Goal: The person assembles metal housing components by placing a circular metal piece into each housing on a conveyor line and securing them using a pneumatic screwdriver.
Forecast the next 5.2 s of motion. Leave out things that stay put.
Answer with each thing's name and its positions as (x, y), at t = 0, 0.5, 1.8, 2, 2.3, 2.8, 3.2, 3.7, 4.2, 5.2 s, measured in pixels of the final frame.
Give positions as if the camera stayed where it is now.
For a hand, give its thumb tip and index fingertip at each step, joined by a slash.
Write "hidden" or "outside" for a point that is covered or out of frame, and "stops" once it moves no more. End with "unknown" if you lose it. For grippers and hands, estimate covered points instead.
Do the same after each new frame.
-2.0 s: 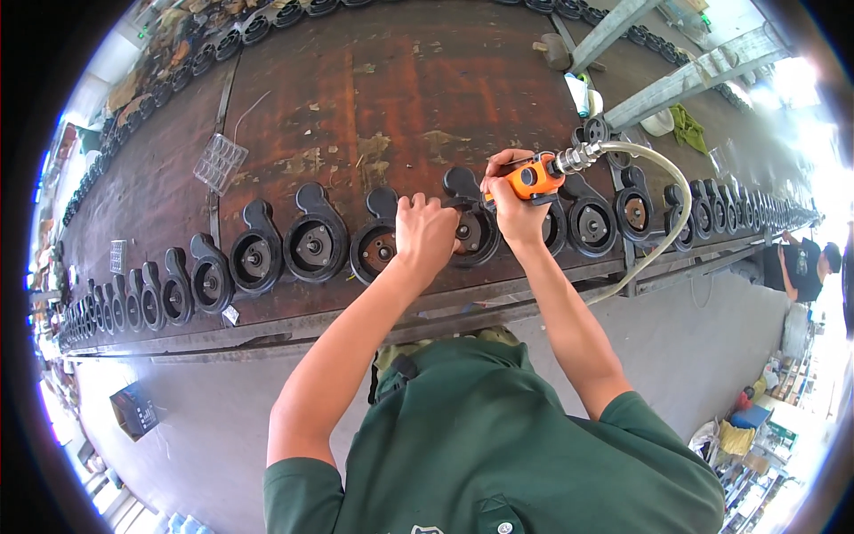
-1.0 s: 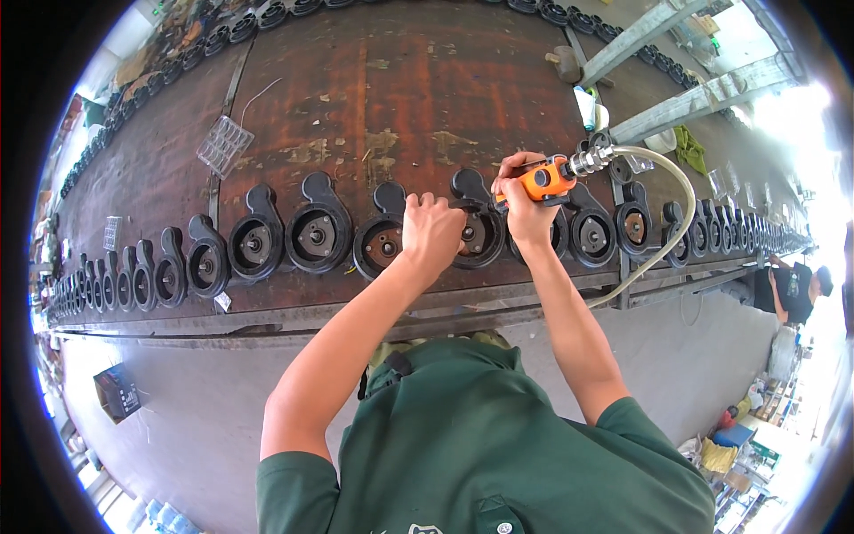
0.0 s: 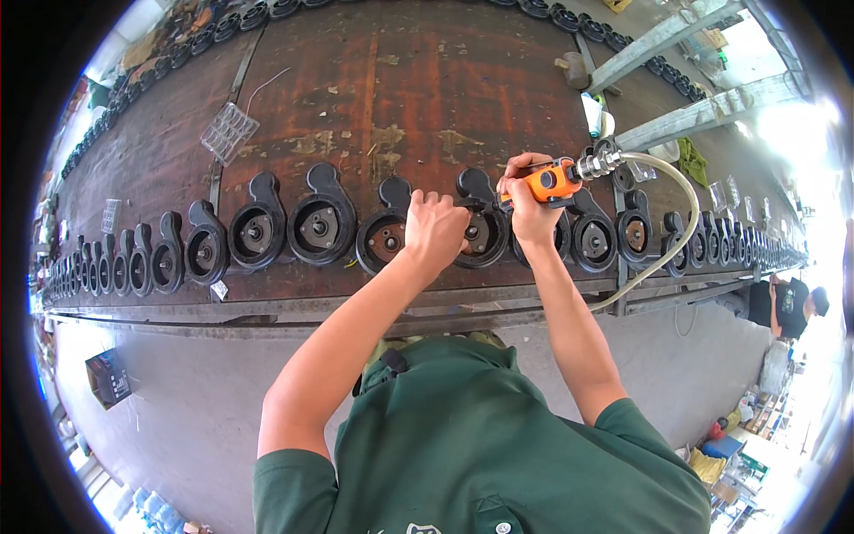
orange pneumatic screwdriver: (551, 182) (547, 184) (529, 175) (530, 175) (525, 169) (535, 171) (527, 176) (551, 214) (550, 217) (540, 218)
left hand: (462, 246)/(461, 221) (461, 243)/(456, 224) (461, 245)/(452, 227) (464, 245)/(454, 228) (459, 241)/(455, 224) (457, 241)/(458, 221) (458, 244)/(454, 226) (459, 242)/(458, 225) (456, 241)/(456, 224) (472, 265)/(456, 270)
right hand: (509, 176)/(517, 163) (506, 178)/(515, 165) (488, 176)/(498, 170) (489, 176)/(496, 166) (485, 175)/(496, 169) (492, 176)/(498, 165) (487, 179)/(492, 169) (506, 212)/(513, 194) (507, 215)/(513, 198) (485, 215)/(493, 198)

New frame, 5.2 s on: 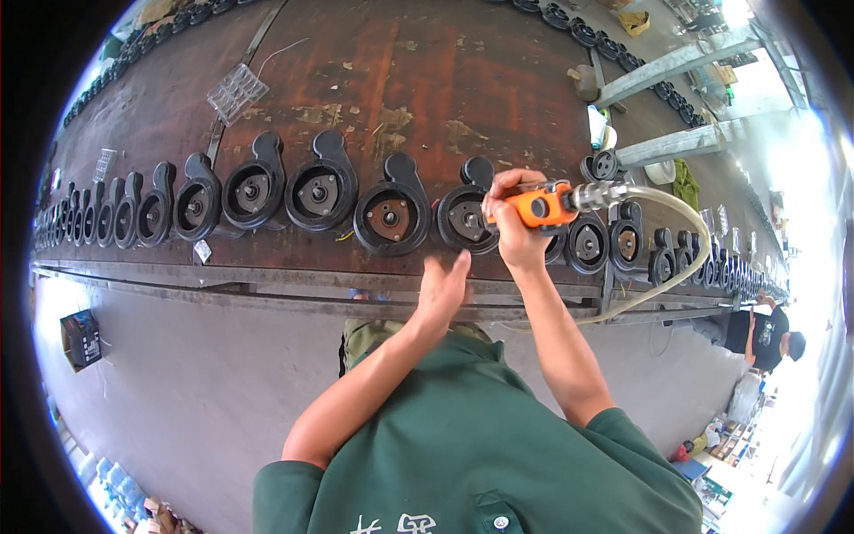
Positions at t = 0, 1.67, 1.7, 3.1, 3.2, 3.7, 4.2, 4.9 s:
orange pneumatic screwdriver: (544, 207) (522, 172) (521, 172) (515, 180) (503, 181) (495, 180) (492, 178) (560, 169)
left hand: (466, 251)/(448, 256) (461, 233)/(441, 214) (461, 233)/(441, 214) (463, 233)/(443, 213) (462, 232)/(442, 213) (464, 223)/(448, 223) (462, 229)/(441, 211) (460, 229)/(447, 212)
right hand: (491, 198)/(501, 182) (478, 173)/(483, 159) (478, 172)/(483, 158) (469, 182)/(476, 167) (460, 185)/(466, 171) (453, 186)/(459, 172) (452, 182)/(454, 171) (521, 163)/(523, 153)

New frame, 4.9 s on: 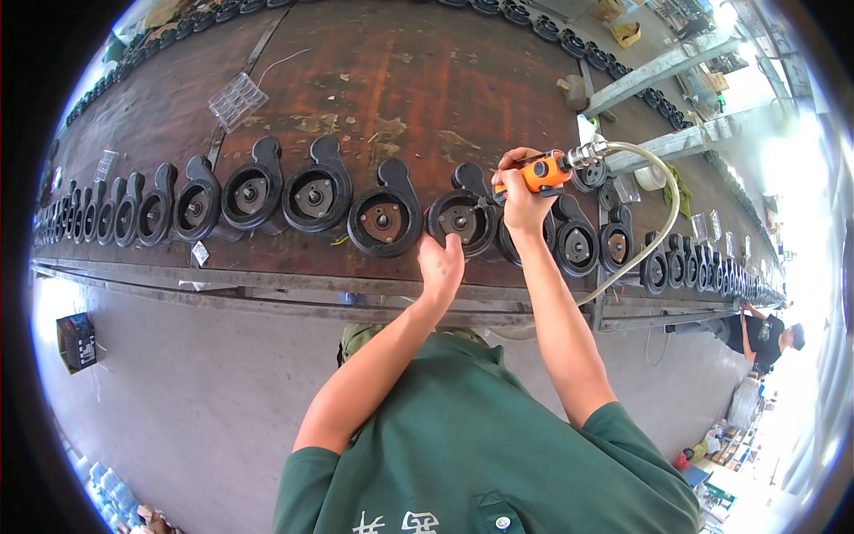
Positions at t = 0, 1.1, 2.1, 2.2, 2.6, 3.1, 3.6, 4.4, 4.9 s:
orange pneumatic screwdriver: (544, 171) (537, 178) (507, 196) (529, 167) (527, 174) (539, 204) (535, 216) (521, 225) (559, 238)
right hand: (507, 166)/(509, 157) (497, 176)/(504, 161) (473, 198)/(474, 187) (486, 172)/(492, 160) (487, 175)/(494, 163) (491, 197)/(499, 180) (493, 214)/(500, 195) (478, 225)/(486, 209) (513, 217)/(531, 198)

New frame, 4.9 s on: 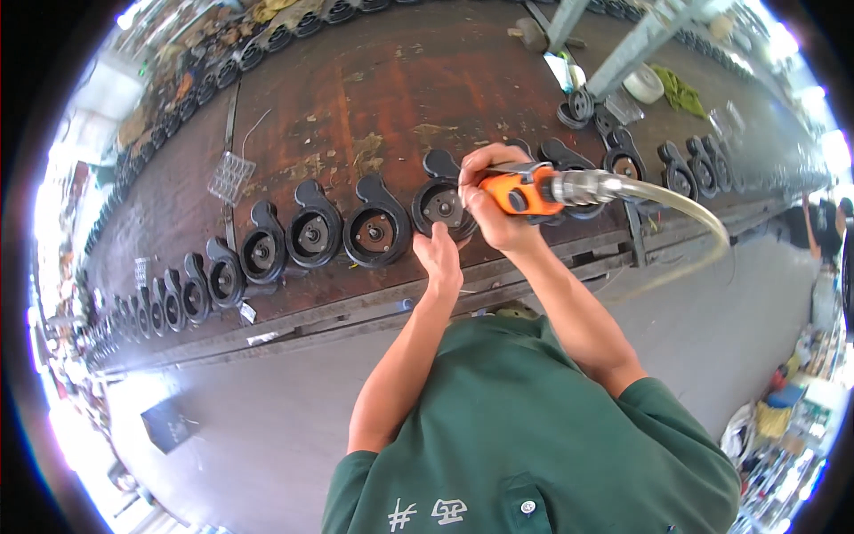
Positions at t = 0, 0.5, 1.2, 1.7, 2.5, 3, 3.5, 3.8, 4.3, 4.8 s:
orange pneumatic screwdriver: (523, 192) (636, 211) (604, 185) (589, 175) (582, 148) (573, 138) (582, 155) (586, 169) (575, 179) (570, 153)
left hand: (440, 221)/(436, 214) (498, 210)/(502, 186) (500, 214)/(512, 181) (503, 217)/(497, 194) (502, 215)/(495, 196) (503, 212)/(494, 198) (505, 213)/(496, 197) (505, 214)/(496, 196) (505, 212)/(496, 196) (501, 220)/(483, 165)
right hand: (469, 190)/(475, 165) (596, 193)/(610, 176) (563, 171)/(576, 158) (549, 166)/(559, 151) (543, 145)/(552, 132) (533, 140)/(539, 130) (538, 157)/(545, 142) (545, 169)/(549, 156) (534, 181)/(538, 166) (528, 155)/(533, 139)

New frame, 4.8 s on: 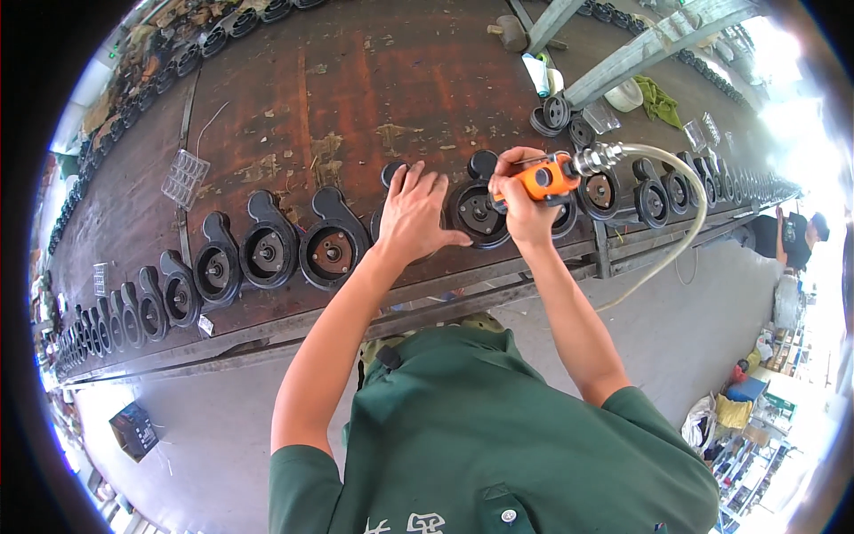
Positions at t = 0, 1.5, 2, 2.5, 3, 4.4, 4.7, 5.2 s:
orange pneumatic screwdriver: (547, 178) (512, 171) (503, 172) (553, 197) (567, 210) (551, 212) (553, 206) (563, 168)
left hand: (465, 237)/(449, 178) (464, 244)/(447, 195) (464, 240)/(448, 194) (465, 243)/(447, 192) (464, 244)/(444, 191) (477, 265)/(486, 228) stops
right hand: (501, 176)/(508, 159) (469, 180)/(475, 164) (461, 180)/(465, 169) (509, 195)/(516, 174) (524, 204)/(532, 186) (503, 210)/(512, 193) (513, 203)/(521, 188) (524, 162)/(528, 152)

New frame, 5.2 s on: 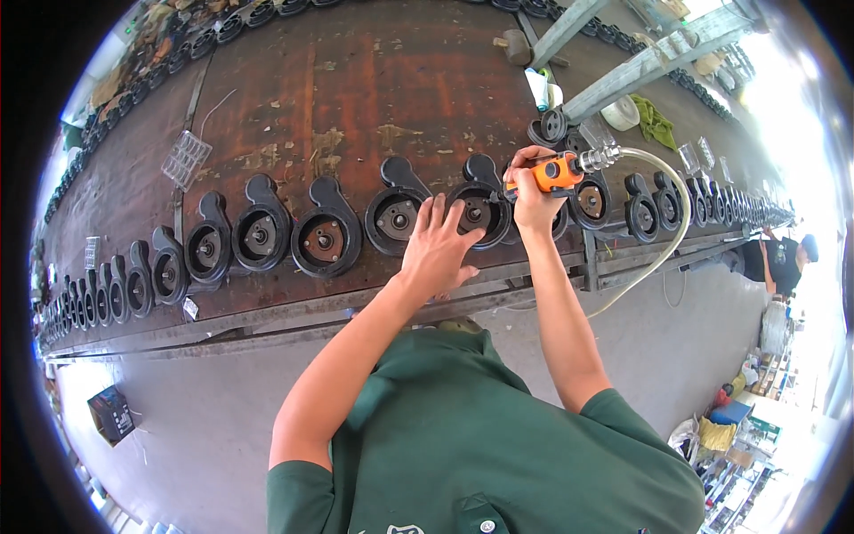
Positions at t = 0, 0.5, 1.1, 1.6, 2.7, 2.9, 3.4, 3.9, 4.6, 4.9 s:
orange pneumatic screwdriver: (556, 172) (542, 176) (548, 174) (542, 181) (659, 223) (658, 229) (653, 230) (618, 184) (602, 166) (590, 161)
left hand: (470, 269)/(480, 232) (469, 270)/(481, 232) (470, 270)/(481, 233) (472, 268)/(482, 234) (522, 223)/(518, 197) (518, 217)/(523, 201) (519, 224)/(524, 196) (528, 229)/(517, 197) (522, 230)/(514, 204) (523, 229)/(515, 204)
right hand: (518, 165)/(523, 155) (506, 169)/(514, 156) (509, 166)/(516, 155) (502, 175)/(511, 163) (633, 207)/(643, 196) (632, 214)/(643, 203) (624, 214)/(633, 202) (586, 180)/(595, 167) (567, 167)/(574, 153) (557, 162)/(563, 150)

